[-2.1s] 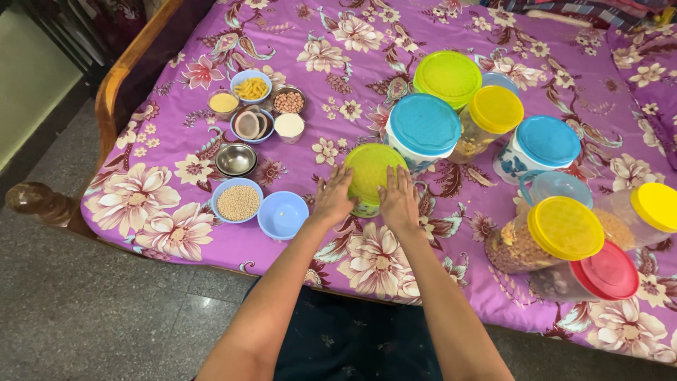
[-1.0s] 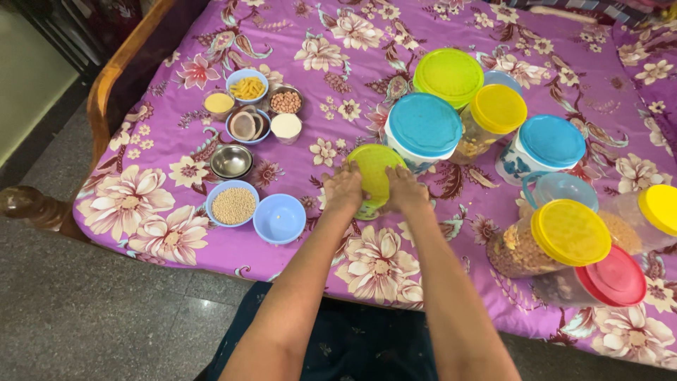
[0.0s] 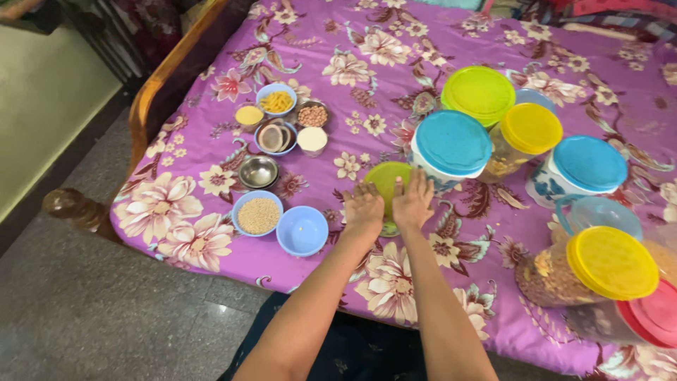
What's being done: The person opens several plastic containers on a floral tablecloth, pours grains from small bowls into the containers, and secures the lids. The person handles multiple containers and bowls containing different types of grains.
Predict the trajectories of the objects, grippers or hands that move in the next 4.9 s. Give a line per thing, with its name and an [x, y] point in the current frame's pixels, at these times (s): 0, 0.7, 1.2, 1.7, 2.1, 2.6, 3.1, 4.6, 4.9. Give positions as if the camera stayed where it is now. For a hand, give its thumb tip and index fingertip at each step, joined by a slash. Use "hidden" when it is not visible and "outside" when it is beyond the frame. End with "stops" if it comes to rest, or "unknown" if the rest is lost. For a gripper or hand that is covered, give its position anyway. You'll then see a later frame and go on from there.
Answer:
small green patterned container with green lid: [388, 196] [392, 195] [392, 200] [391, 201] [396, 204] [397, 206] [398, 210] [514, 222] [534, 208]
left hand: [373, 205]/[368, 179] [384, 167]/[369, 169] [383, 167]/[369, 173] [384, 167]/[370, 172] [387, 172]/[370, 181] [387, 174]/[369, 183] [388, 179]/[370, 186] [491, 218]/[481, 206] [503, 223]/[493, 211]
right hand: [397, 182]/[416, 170] [392, 188]/[416, 172] [392, 180]/[416, 176] [398, 176]/[417, 173] [415, 180]/[432, 190] [423, 183]/[435, 196] [424, 189]/[434, 206] [541, 200]/[567, 204] [547, 211]/[563, 201]

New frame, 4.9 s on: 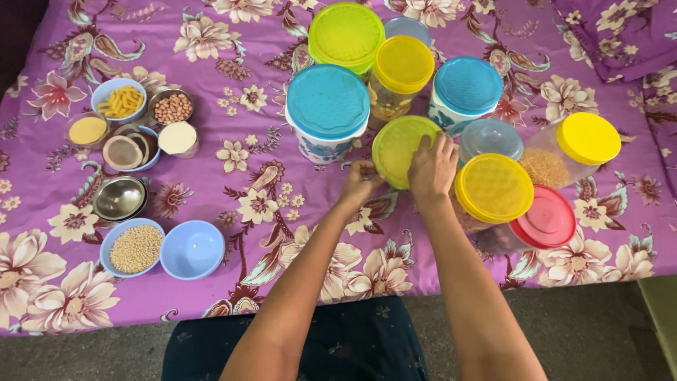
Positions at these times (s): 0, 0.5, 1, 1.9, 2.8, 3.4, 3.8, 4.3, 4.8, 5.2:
large white container with blue lid: [327, 111] [327, 111] [326, 116] [321, 120] [330, 158] [315, 165] [289, 175] [258, 188] [271, 187] [276, 183]
left hand: [382, 177]/[373, 166] [351, 174]/[343, 166] [297, 161]/[299, 151] [299, 141]/[283, 119] [294, 155]/[272, 116] [278, 169]/[251, 139] [248, 192]/[230, 183] [207, 207]/[192, 203] [225, 203]/[196, 193] [223, 196]/[203, 190]
right hand: [416, 154]/[427, 140] [385, 164]/[406, 142] [303, 148]/[319, 121] [307, 133]/[325, 110] [314, 206]/[317, 198] [327, 159]/[342, 147] [293, 161]/[305, 145] [248, 172]/[269, 157] [269, 175]/[289, 167] [278, 173]/[304, 167]

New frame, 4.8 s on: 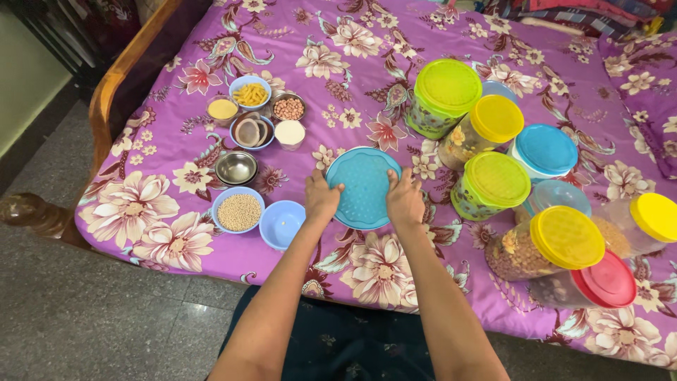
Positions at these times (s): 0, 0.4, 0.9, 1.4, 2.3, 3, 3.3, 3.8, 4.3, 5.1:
large white container with blue lid: [363, 187] [369, 185] [396, 188] [412, 194] [427, 179] [435, 158] [437, 156] stops
large green patterned container: [439, 103] [439, 103] [439, 103] [439, 103] [439, 103] [439, 103] [439, 103] [439, 103] [439, 103] [444, 89]
left hand: [342, 186]/[319, 172] [345, 179]/[325, 171] [387, 193]/[353, 192] [398, 188]/[372, 170] [417, 185]/[394, 156] [435, 158]/[403, 141] [436, 152]/[407, 134] [433, 138]/[413, 118] [430, 139]/[413, 120] [450, 77]/[423, 73]
right hand: [391, 172]/[404, 171] [397, 172]/[415, 174] [434, 191]/[438, 208] [442, 202]/[470, 203] [426, 142]/[436, 140] [466, 131]/[480, 136] [446, 128]/[453, 118] [456, 123]/[474, 122] [440, 105]/[462, 88] [453, 107]/[462, 89]

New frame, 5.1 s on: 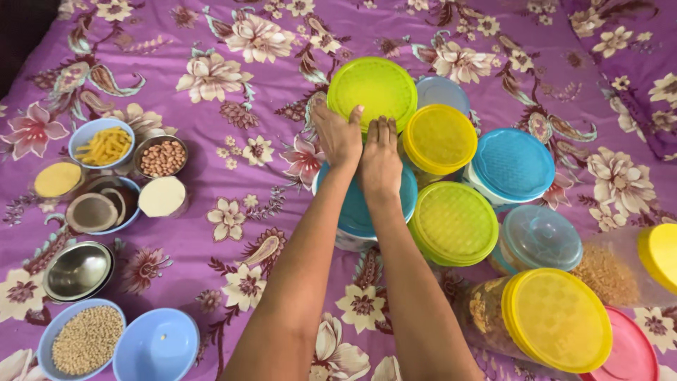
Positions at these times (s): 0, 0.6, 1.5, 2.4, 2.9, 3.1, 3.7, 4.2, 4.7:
large green patterned container: [370, 104] [372, 109] [323, 118] [256, 220] [263, 274] [265, 278] [274, 286] [261, 295] [261, 291]
large round green lid: [372, 94] [373, 100] [320, 110] [252, 216] [261, 267] [265, 270] [276, 279] [264, 284] [267, 277]
left hand: [357, 108]/[322, 106] [348, 116]/[347, 114] [303, 138]/[290, 145] [207, 245]/[205, 239] [198, 290]/[206, 281] [224, 271]/[198, 263] [254, 250]/[233, 249] [244, 244]/[217, 243] [234, 238]/[206, 241]
right hand: [370, 146]/[377, 120] [360, 139]/[376, 134] [362, 140]/[372, 130] [248, 185]/[267, 162] [280, 236]/[298, 224] [276, 235]/[297, 230] [297, 241]/[316, 242] [282, 257]/[292, 243] [308, 251]/[318, 253]

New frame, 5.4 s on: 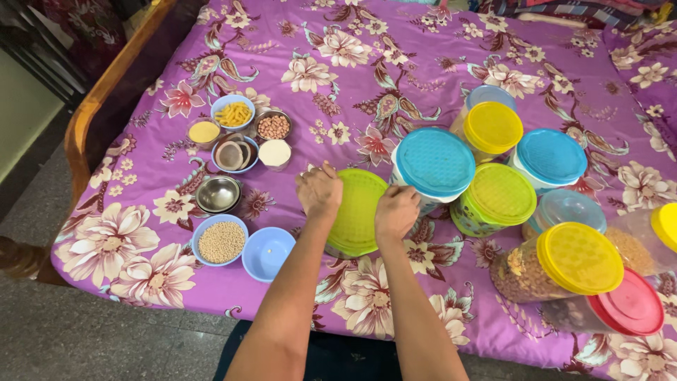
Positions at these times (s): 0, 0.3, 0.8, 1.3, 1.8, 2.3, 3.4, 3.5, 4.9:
large green patterned container: [355, 216] [355, 218] [350, 221] [353, 226] [350, 226] [350, 237] stops
large round green lid: [357, 210] [357, 213] [355, 212] [359, 212] [358, 205] [356, 175] [361, 187] [362, 192] [454, 170]
left hand: [325, 162]/[319, 177] [356, 174]/[339, 172] [344, 195]/[327, 172] [346, 194]/[327, 174] [332, 190]/[323, 172] [307, 182]/[306, 175] [322, 202]/[315, 187] [324, 202]/[316, 187] [378, 203]/[381, 200]
right hand: [396, 186]/[402, 193] [387, 188]/[403, 192] [372, 207]/[398, 207] [385, 205]/[386, 204] [382, 194]/[385, 200] [384, 170]/[383, 168] [415, 210]/[421, 197] [422, 209]/[404, 207] [446, 200]/[456, 197]

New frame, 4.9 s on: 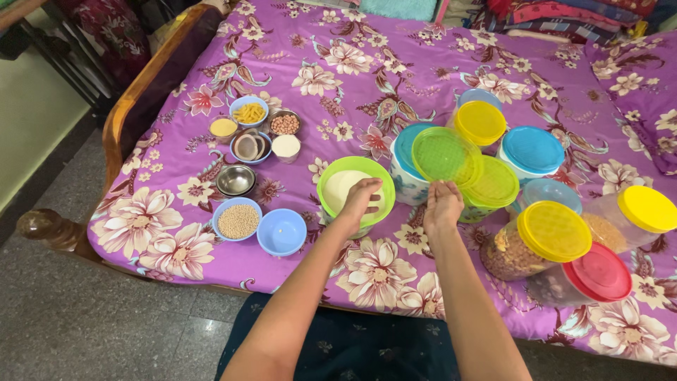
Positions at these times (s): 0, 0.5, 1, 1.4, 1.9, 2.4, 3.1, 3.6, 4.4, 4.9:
large green patterned container: [355, 197] [352, 196] [351, 191] [357, 181] stops
small clear cup of white grain: [286, 148] [286, 148] [286, 148] [286, 148] [286, 148] [286, 148] [286, 148] [286, 148] [284, 149] [290, 134]
left hand: [379, 183]/[382, 182] [345, 182]/[344, 179] [323, 192]/[320, 169] [344, 192]/[327, 171] [325, 190]/[327, 156] [324, 189]/[321, 154] [271, 154]/[272, 154] [257, 148]/[268, 151] [259, 138]/[258, 148] [264, 124]/[271, 122]
right hand: [439, 184]/[449, 181] [429, 188]/[435, 183] [375, 203]/[389, 197] [391, 187]/[394, 173] [381, 193]/[392, 184] [384, 188]/[395, 183] [319, 136]/[324, 129] [290, 132]/[298, 136] [284, 126]/[291, 139] [302, 112]/[301, 129]

